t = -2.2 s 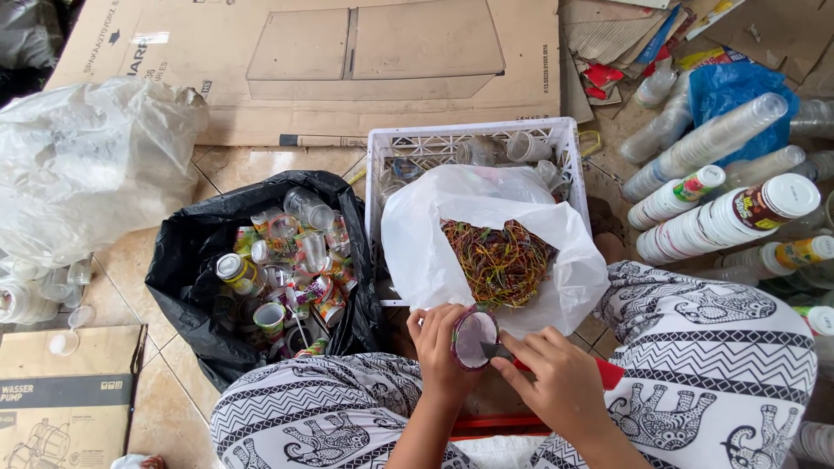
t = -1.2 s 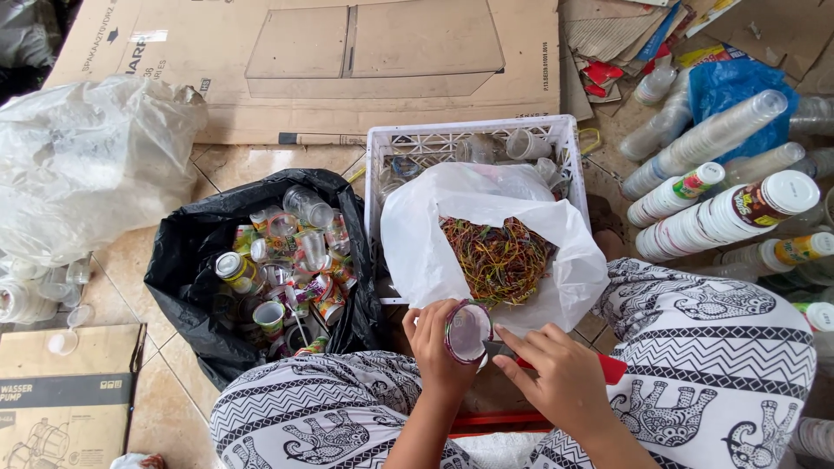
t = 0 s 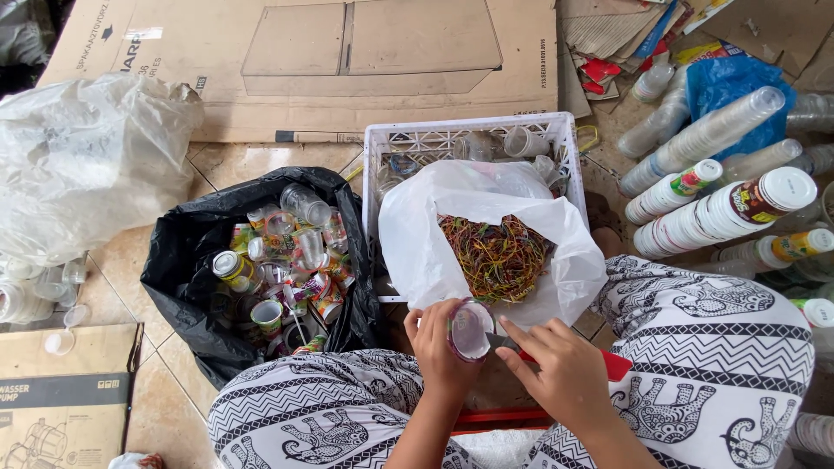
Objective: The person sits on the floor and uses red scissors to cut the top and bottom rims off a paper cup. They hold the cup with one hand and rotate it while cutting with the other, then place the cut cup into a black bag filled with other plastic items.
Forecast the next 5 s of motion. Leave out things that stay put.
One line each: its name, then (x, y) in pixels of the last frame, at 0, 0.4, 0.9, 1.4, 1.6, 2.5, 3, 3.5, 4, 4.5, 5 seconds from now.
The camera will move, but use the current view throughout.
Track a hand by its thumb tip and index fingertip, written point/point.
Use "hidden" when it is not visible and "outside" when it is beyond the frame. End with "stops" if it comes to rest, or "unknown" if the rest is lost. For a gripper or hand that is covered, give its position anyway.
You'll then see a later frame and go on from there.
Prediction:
purple and white printed cup: (469, 331) (469, 328) (472, 328) (470, 327) (472, 327) (473, 326) (480, 329) (490, 338) (488, 335) (486, 335) (490, 324)
red-handled cutter: (563, 357) (561, 355) (561, 352) (560, 354) (562, 352) (552, 341) (542, 349) (588, 323) (542, 358) (565, 335) (518, 375)
left hand: (481, 329)/(462, 300) (480, 326)/(461, 299) (485, 330)/(464, 300) (481, 329)/(464, 299) (483, 330)/(465, 298) (490, 333)/(472, 303) (503, 357)/(488, 303) (509, 366)/(502, 313) (508, 363)/(497, 308) (504, 359)/(497, 305) (488, 336)/(469, 286)
right hand: (499, 351)/(504, 320) (499, 357)/(501, 329) (507, 340)/(509, 310) (502, 352)/(506, 323) (504, 348)/(507, 319) (513, 343)/(516, 321) (510, 350)/(506, 347) (555, 306)/(553, 327) (507, 371)/(504, 367) (532, 327)/(522, 337) (496, 386)/(474, 357)

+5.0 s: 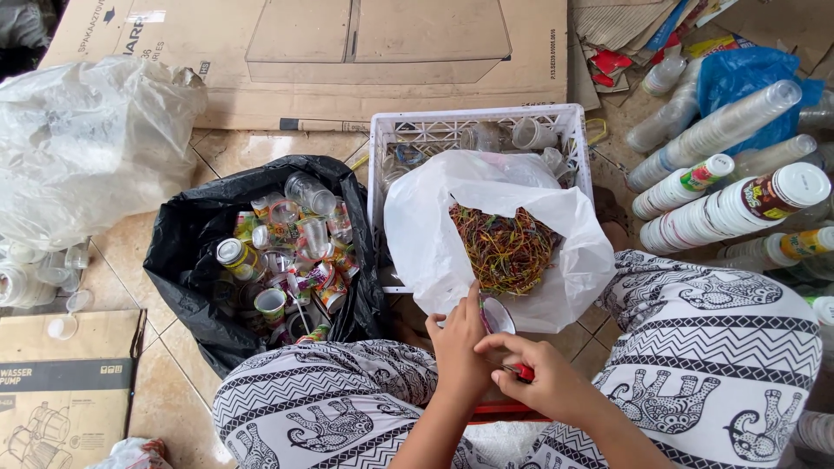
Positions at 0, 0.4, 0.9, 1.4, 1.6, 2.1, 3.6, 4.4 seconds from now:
purple and white printed cup: (495, 319) (498, 321) (498, 322) (499, 325) (499, 322) (503, 327) (511, 292) (490, 298)
red-handled cutter: (523, 371) (522, 377) (518, 378) (521, 379) (527, 373) (544, 367) (569, 336) (551, 380)
left hand: (492, 332)/(474, 281) (490, 337)/(475, 283) (489, 335)/(473, 283) (493, 341)/(474, 284) (498, 346)/(475, 284) (508, 345)/(485, 284) (509, 327)/(516, 319) (459, 294)/(501, 296)
right hand: (501, 381)/(479, 352) (503, 386)/(485, 359) (505, 387)/(485, 363) (507, 390)/(491, 373) (512, 386)/(491, 360) (519, 374)/(510, 358) (539, 332)/(540, 317) (543, 325)/(536, 336)

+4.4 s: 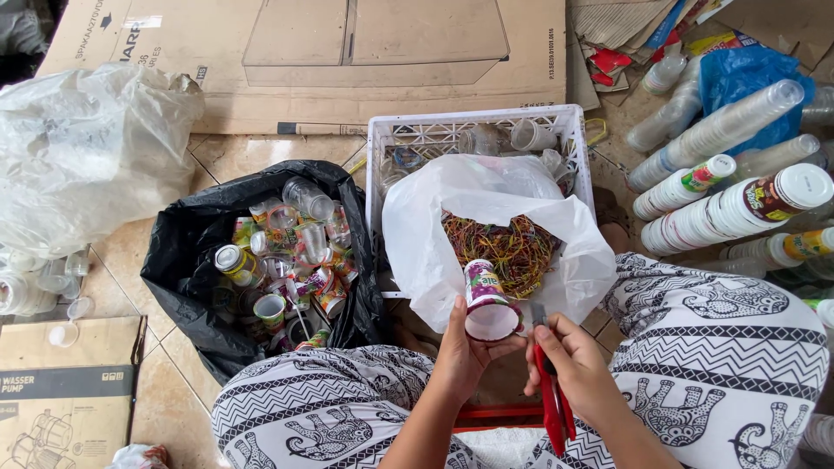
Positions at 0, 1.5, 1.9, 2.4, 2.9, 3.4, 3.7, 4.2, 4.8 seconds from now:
purple and white printed cup: (487, 301) (482, 298) (482, 297) (477, 295) (479, 295) (480, 298) (483, 302) (484, 291) (470, 285)
red-handled cutter: (550, 384) (555, 392) (552, 390) (551, 392) (550, 394) (548, 394) (550, 396) (545, 393) (533, 385)
left hand: (455, 298)/(499, 299) (479, 314)/(461, 284) (482, 316)/(458, 284) (486, 318)/(453, 281) (492, 317)/(444, 281) (502, 324)/(445, 283) (510, 329)/(451, 280) (490, 330)/(463, 280) (482, 315)/(452, 279)
right hand: (541, 329)/(534, 340) (537, 327)/(524, 351) (536, 328)/(525, 348) (534, 328)/(524, 352) (532, 328)/(522, 351) (531, 328)/(516, 328) (530, 333)/(514, 338) (533, 328)/(518, 342) (518, 319)/(507, 339)

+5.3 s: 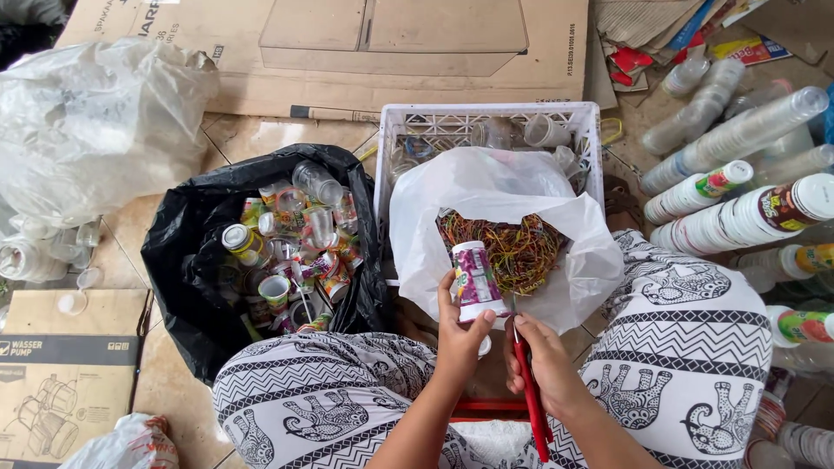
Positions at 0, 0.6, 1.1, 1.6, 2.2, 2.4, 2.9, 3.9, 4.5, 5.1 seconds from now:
red-handled cutter: (528, 382) (527, 381) (529, 379) (533, 383) (533, 382) (534, 377) (540, 383) (541, 387) stops
left hand: (490, 317)/(454, 270) (489, 309)/(441, 265) (497, 312)/(446, 263) (496, 308)/(436, 267) (498, 310)/(437, 273) (463, 289)/(446, 276) (486, 306)/(456, 269) (493, 310)/(439, 267) (498, 316)/(429, 265) (490, 326)/(450, 267)
right hand: (520, 320)/(510, 338) (513, 322)/(503, 337) (517, 318)/(501, 322) (514, 318)/(499, 331) (515, 317)/(503, 334) (522, 313)/(506, 316) (527, 314)/(518, 336) (522, 317)/(512, 340) (518, 323)/(509, 343) (530, 318)/(521, 336)

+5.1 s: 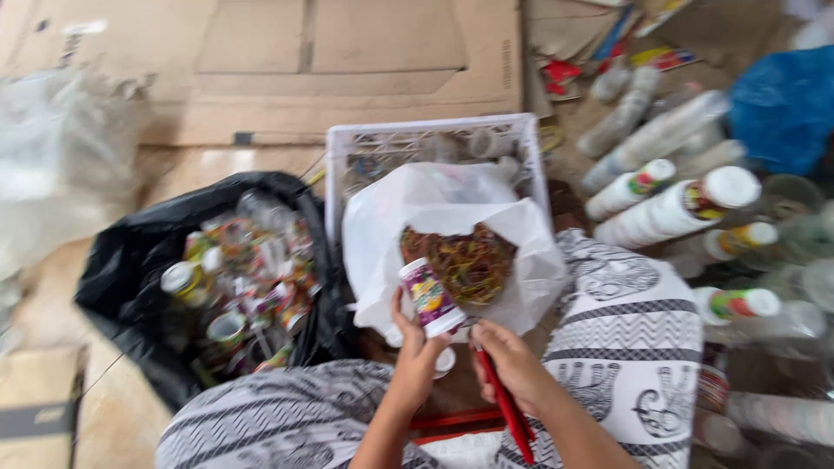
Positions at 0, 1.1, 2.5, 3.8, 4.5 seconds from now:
purple and white printed cup: (430, 298) (436, 273) (456, 278) (408, 289) (420, 296)
red-handled cutter: (503, 396) (488, 351) (489, 349) (465, 334) (477, 368)
left hand: (444, 340)/(401, 286) (442, 308)/(417, 262) (462, 313)/(437, 266) (423, 321)/(395, 285) (437, 337)/(403, 279)
right hand: (481, 327)/(475, 345) (489, 324)/(481, 333) (494, 324)/(479, 326) (461, 312)/(450, 306) (467, 327)/(450, 341)

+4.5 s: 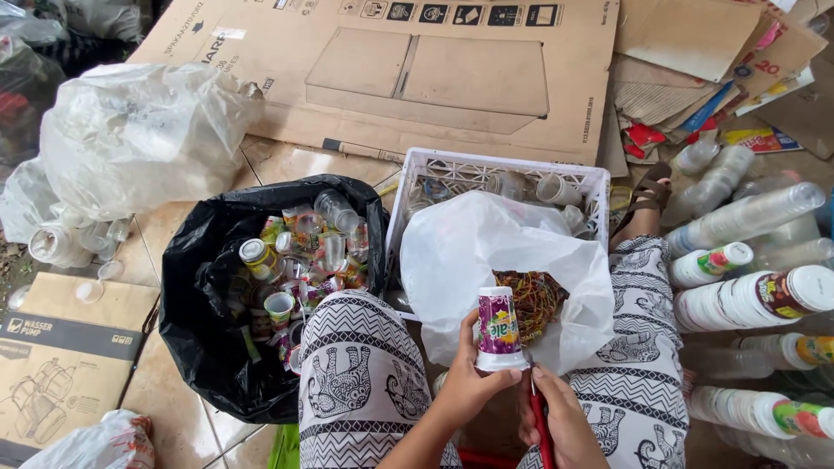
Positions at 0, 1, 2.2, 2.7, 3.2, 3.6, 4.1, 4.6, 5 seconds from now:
left hand: (511, 375)/(484, 307) (511, 370)/(475, 308) (523, 373)/(478, 313) (523, 372)/(485, 314) (514, 363)/(484, 313) (504, 357)/(465, 309) (503, 354)/(454, 301) (507, 357)/(464, 305) (508, 355)/(463, 305)

